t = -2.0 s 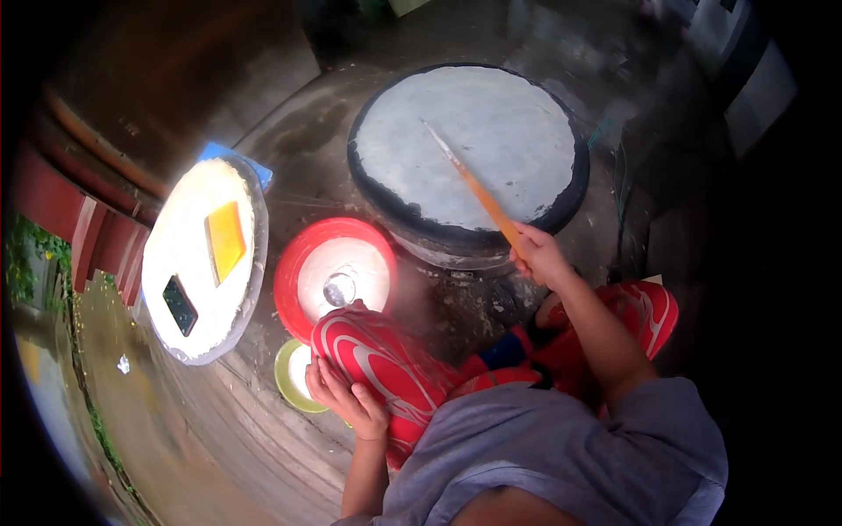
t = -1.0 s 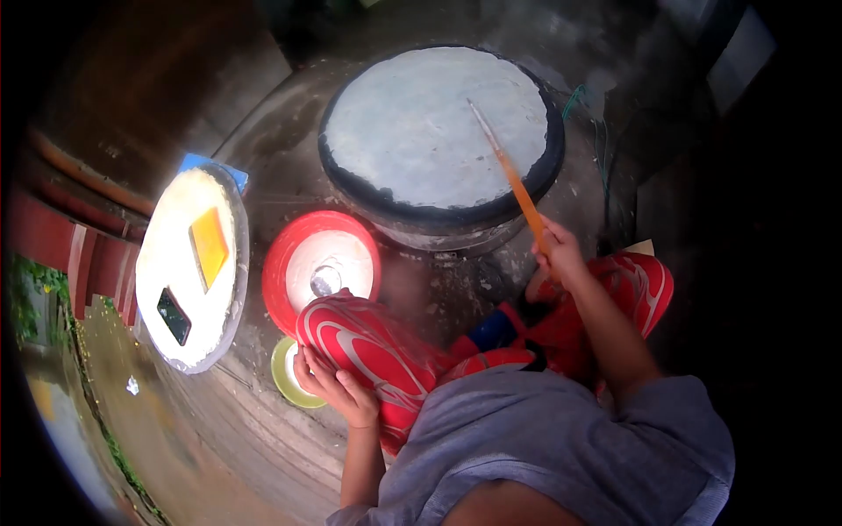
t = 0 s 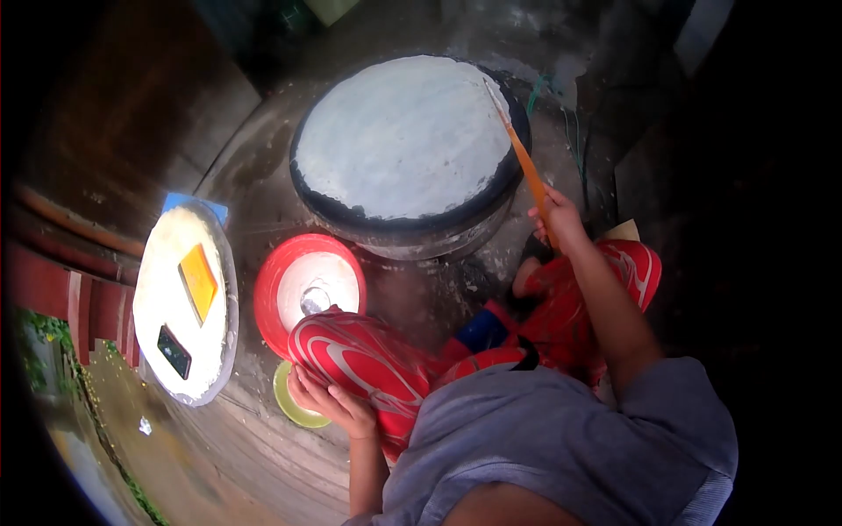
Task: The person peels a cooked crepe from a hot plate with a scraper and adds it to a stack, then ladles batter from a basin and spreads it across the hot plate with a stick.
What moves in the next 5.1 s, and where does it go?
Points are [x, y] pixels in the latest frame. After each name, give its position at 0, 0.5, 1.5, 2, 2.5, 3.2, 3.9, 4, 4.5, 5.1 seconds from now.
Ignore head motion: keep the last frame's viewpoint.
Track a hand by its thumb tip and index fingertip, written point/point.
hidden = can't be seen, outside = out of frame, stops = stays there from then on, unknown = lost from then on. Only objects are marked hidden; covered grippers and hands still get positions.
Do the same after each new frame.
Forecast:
long wooden spreading stick: [524, 158] [329, 264] [310, 361] [294, 322] [323, 267] [329, 281] stops
yellow scraper: [197, 281] [197, 281] [197, 281] [197, 281] [197, 281] [187, 263] [526, 109] [540, 111] [494, 63] [406, 44]
green brush: hidden [306, 393] [310, 405] [315, 395] [337, 407] stops
left hand: [333, 386]/[299, 367] [331, 394]/[309, 398] [326, 417]/[336, 418] [336, 409]/[345, 410] [252, 357]/[235, 349] [176, 293]/[175, 289] [293, 327]/[269, 308] [290, 335]/[269, 321] [303, 288]/[281, 280] [311, 278]/[286, 256]
right hand: [546, 196]/[540, 185] [378, 268]/[360, 253] [306, 351]/[304, 353] [292, 298]/[286, 302] [359, 299]/[353, 282] [382, 280]/[380, 274] [534, 106]/[546, 86] [544, 105]/[560, 86] [501, 59]/[511, 41] [414, 36]/[406, 23]

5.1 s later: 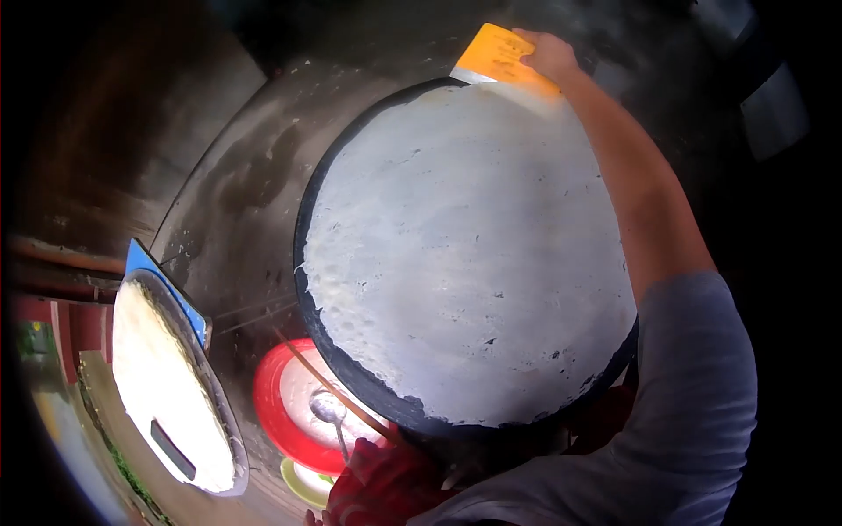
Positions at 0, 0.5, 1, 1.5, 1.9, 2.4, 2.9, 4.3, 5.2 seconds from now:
yellow scraper: [504, 62] [276, 250] [402, 436] [653, 293] [592, 415] [490, 463] [300, 343] [490, 463] [505, 504]
large thin white crepe: [467, 256] [467, 256] [467, 256] [467, 256] [467, 256] [467, 256] [467, 256] [492, 263] [522, 337]
left hand: outside outside outside outside outside outside outside [437, 391]/[437, 386] [435, 484]/[453, 485]
right hand: [525, 58]/[515, 29] [272, 229]/[238, 229] [467, 473]/[461, 461] [667, 306]/[674, 291] [600, 438]/[614, 418] [527, 496]/[509, 499] [321, 407]/[317, 396] [522, 501]/[509, 495] [550, 521]/[542, 522]

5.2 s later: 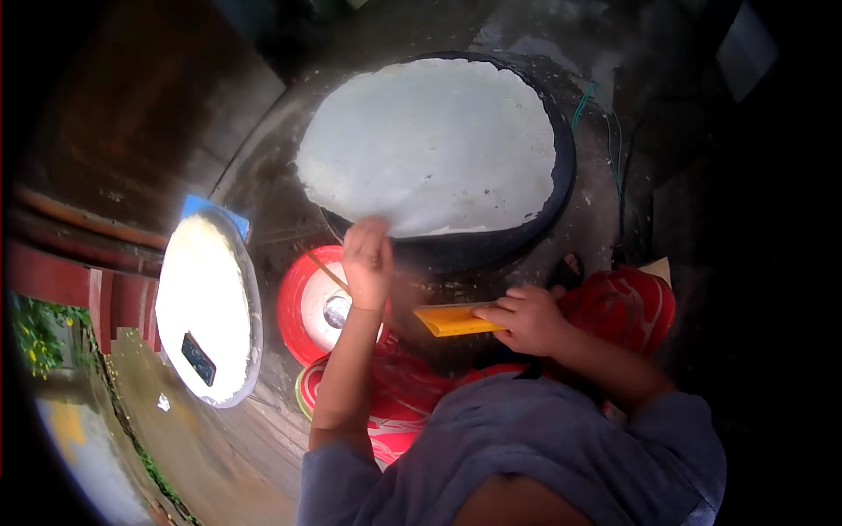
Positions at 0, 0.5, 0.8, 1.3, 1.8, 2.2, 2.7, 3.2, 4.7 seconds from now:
long wooden spreading stick: [341, 283] [341, 283] [341, 283] [341, 283] [341, 283] [341, 283] [341, 283] [341, 283] [425, 156]
yellow scraper: [459, 318] [490, 283] [422, 210] [159, 173] [250, 335] [273, 335] [253, 330] [241, 290] [223, 304]
black smartphone: [199, 358] [199, 358] [199, 358] [199, 358] hidden hidden hidden [199, 425] [190, 374]
large thin white crepe: [426, 146] [418, 186] [321, 230] [202, 222] [179, 320] [204, 313] [202, 311] [210, 314] [210, 314]
left hand: [379, 237]/[386, 225] [338, 257]/[340, 255] [217, 249]/[210, 249] [115, 289]/[118, 287] [181, 396]/[172, 387] [198, 389]/[185, 385] [217, 367]/[202, 370] [217, 436]/[219, 436] [327, 422]/[311, 416]
right hand: [499, 326]/[482, 308] [527, 261]/[502, 246] [389, 138]/[383, 67] [107, 137]/[109, 129] [219, 304]/[200, 309] [236, 314]/[227, 315] [215, 314]/[213, 311] [216, 276]/[226, 277] [466, 203]/[461, 172]

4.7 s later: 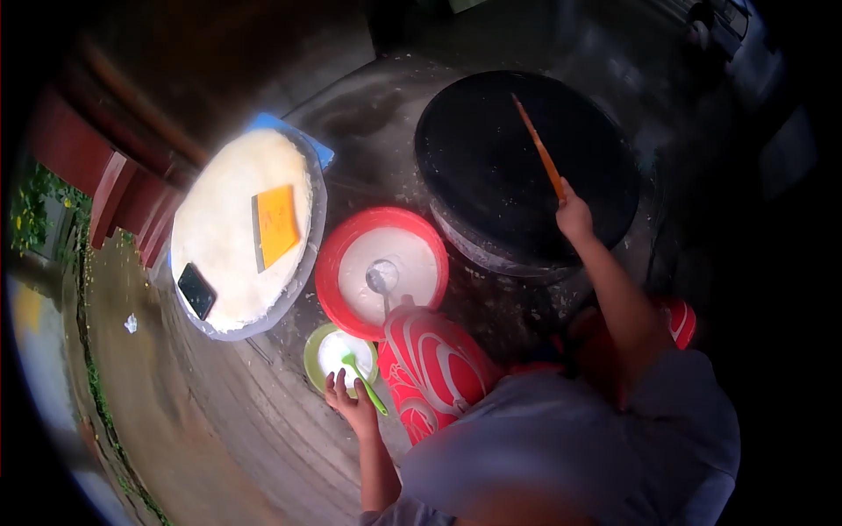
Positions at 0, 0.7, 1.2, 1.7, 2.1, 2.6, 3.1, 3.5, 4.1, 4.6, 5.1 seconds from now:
long wooden spreading stick: [542, 151] [516, 229] [378, 340] [357, 349] [378, 308] [492, 224] [496, 224] [489, 233] [491, 225] [495, 227] [498, 227]
green brush: [364, 383] [360, 373] [356, 371] [351, 368] [353, 374] [357, 368] stops
metal ladle: [385, 302] [385, 302] [385, 302] [385, 302] [385, 302] [383, 305] [389, 306] [373, 284] [398, 313] [369, 290] [391, 307]
left hand: [358, 383]/[342, 372] [382, 359]/[375, 361] [373, 385]/[363, 386] [368, 389]/[377, 390] [375, 364]/[375, 364] [388, 319]/[396, 321] [386, 334]/[382, 336] [376, 307]/[375, 312] [399, 332]/[403, 336] [375, 321]/[371, 315] [394, 329]/[396, 335]
right hand: [563, 202]/[566, 176] [568, 294]/[560, 289] [419, 326]/[412, 324] [382, 336]/[376, 335] [418, 295]/[412, 279] [582, 262]/[589, 263] [573, 265]/[576, 266] stops

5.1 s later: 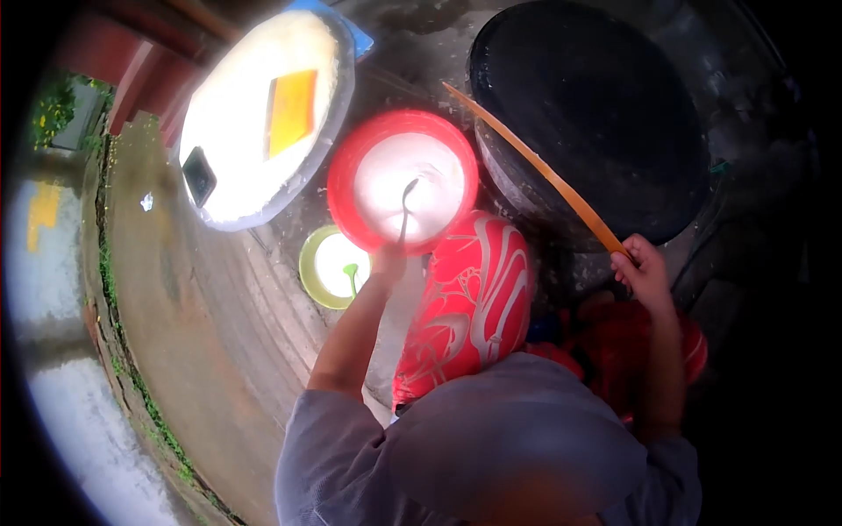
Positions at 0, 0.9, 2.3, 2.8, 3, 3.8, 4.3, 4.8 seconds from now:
long wooden spreading stick: [547, 171] [570, 173] [576, 120] [561, 100] [562, 72] [576, 57] [582, 57] [616, 45]
metal ladle: [404, 221] [328, 205] [504, 86] outside outside [416, 198] stops
left hand: [400, 247]/[401, 254] [308, 263]/[338, 257] [502, 111]/[505, 110] [484, 5]/[518, 2] [468, 20]/[503, 12] [402, 225]/[420, 213] stops
right hand: [614, 255]/[619, 258] [620, 270]/[619, 262] [614, 187]/[611, 157] [612, 161]/[598, 131] [600, 144]/[596, 112] [611, 121]/[607, 92] [600, 108]/[602, 90] [628, 93]/[632, 73]

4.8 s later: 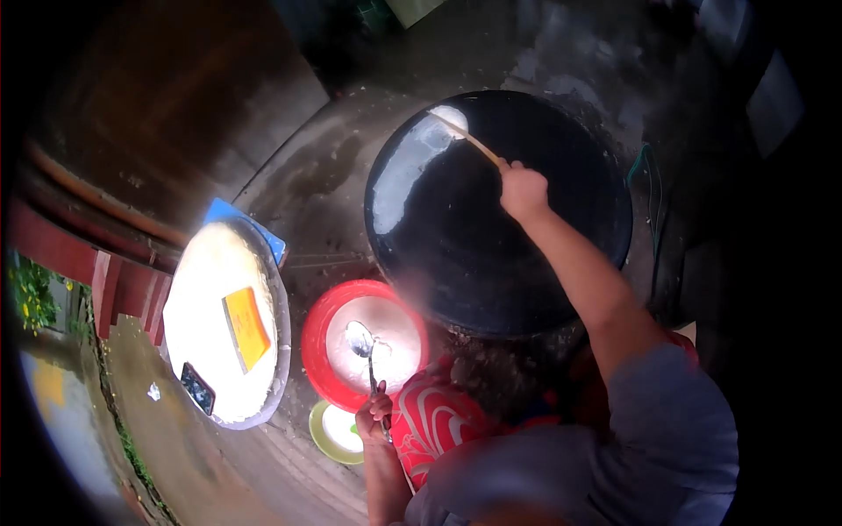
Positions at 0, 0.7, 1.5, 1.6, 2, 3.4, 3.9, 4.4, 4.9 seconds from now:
long wooden spreading stick: [478, 143] [513, 135] [538, 159] [502, 163] [535, 146] [542, 164] [517, 166] [493, 200] [522, 198]
metal ladle: [372, 376] [371, 376] [369, 375] [371, 373] [370, 374] [351, 378] stops
left hand: [371, 395]/[381, 383] [368, 397]/[378, 385] [369, 392]/[379, 382] [370, 391]/[380, 382] [370, 391]/[380, 382] [350, 386]/[355, 380] [350, 391]/[360, 385] stops
right hand: [508, 184]/[505, 160] [533, 184]/[536, 158] [546, 228]/[558, 190] [531, 232]/[531, 196] [545, 189]/[548, 166] [578, 196]/[568, 186] [546, 199]/[538, 190] [536, 223]/[526, 213] [553, 233]/[542, 222]

